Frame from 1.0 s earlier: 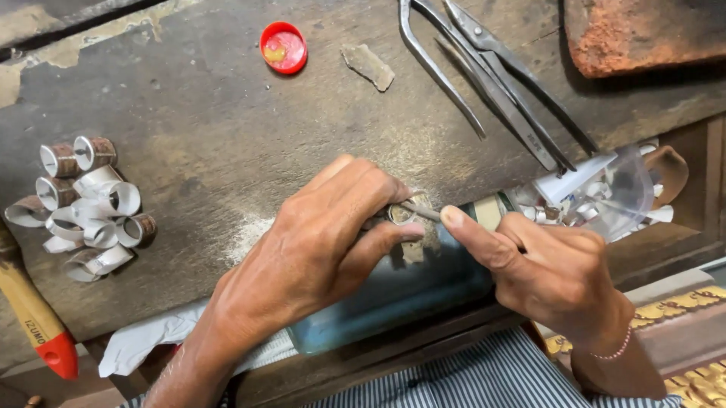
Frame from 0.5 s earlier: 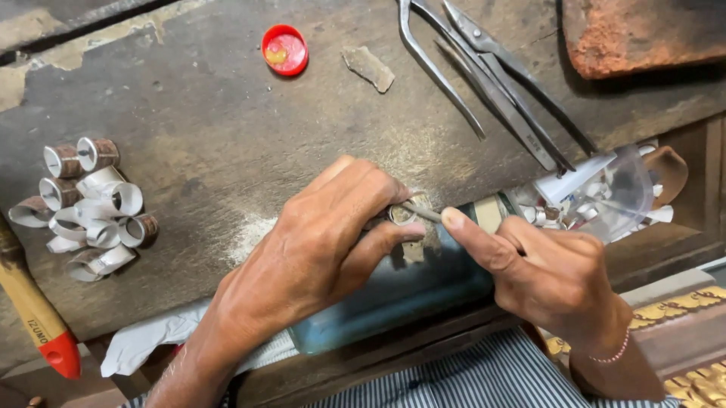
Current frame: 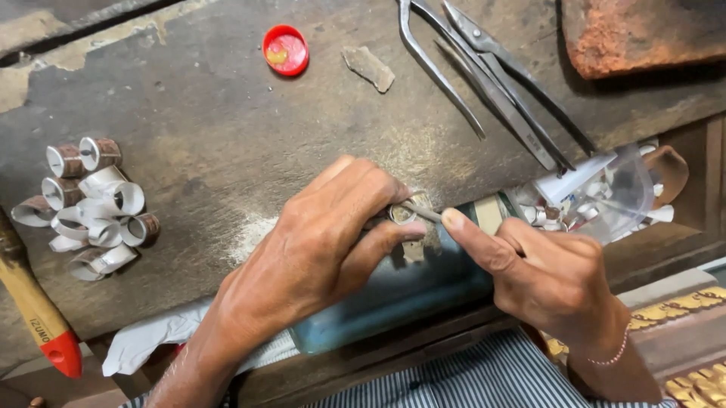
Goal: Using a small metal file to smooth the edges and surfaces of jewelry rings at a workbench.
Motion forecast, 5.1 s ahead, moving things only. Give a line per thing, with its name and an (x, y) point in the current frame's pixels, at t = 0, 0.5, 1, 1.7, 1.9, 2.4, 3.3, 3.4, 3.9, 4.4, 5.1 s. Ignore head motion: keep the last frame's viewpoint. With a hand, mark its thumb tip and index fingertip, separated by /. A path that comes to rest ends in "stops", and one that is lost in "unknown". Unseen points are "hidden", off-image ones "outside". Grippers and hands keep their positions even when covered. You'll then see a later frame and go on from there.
small metal file: (424, 212) (423, 212) (456, 208) (424, 213) (424, 214) (470, 232) (465, 240) (466, 238) (494, 222) (473, 219) (455, 223)
wide silver ring: (402, 213) (402, 212) (405, 212) (406, 212) (405, 214) (410, 228) (444, 268) (445, 267) (461, 287) (432, 247) (419, 229)
left hand: (421, 229)/(399, 207) (422, 231)/(399, 211) (422, 236)/(407, 202) (423, 227)/(404, 206) (423, 231)/(404, 211) (429, 253)/(412, 217) (442, 298)/(448, 247) (443, 299)/(452, 243) (457, 314)/(444, 292) (430, 278)/(410, 229) (423, 269)/(417, 212)
right hand: (517, 236)/(460, 219) (518, 238)/(457, 222) (500, 239)/(490, 214) (511, 239)/(453, 219) (514, 244)/(457, 224) (484, 259)/(477, 231) (455, 268)/(457, 251) (457, 264)/(457, 248) (479, 250)/(467, 237) (464, 246)/(455, 227) (453, 253)/(451, 222)

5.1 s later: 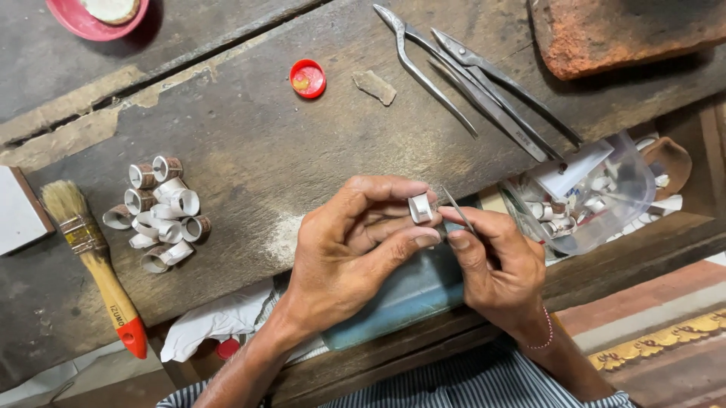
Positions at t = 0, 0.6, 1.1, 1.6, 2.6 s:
small metal file: (457, 210) (448, 212) (446, 221) (453, 223) (457, 230)
wide silver ring: (421, 207) (394, 190) (391, 191) (393, 191) (388, 200)
left hand: (426, 240)/(418, 193) (401, 215)/(391, 176) (399, 215)/(389, 175) (400, 216)/(394, 177) (370, 219)/(410, 178)
right hand: (457, 236)/(455, 210) (451, 240)/(446, 216) (447, 242)/(444, 216) (451, 242)/(450, 217) (455, 245)/(457, 227)

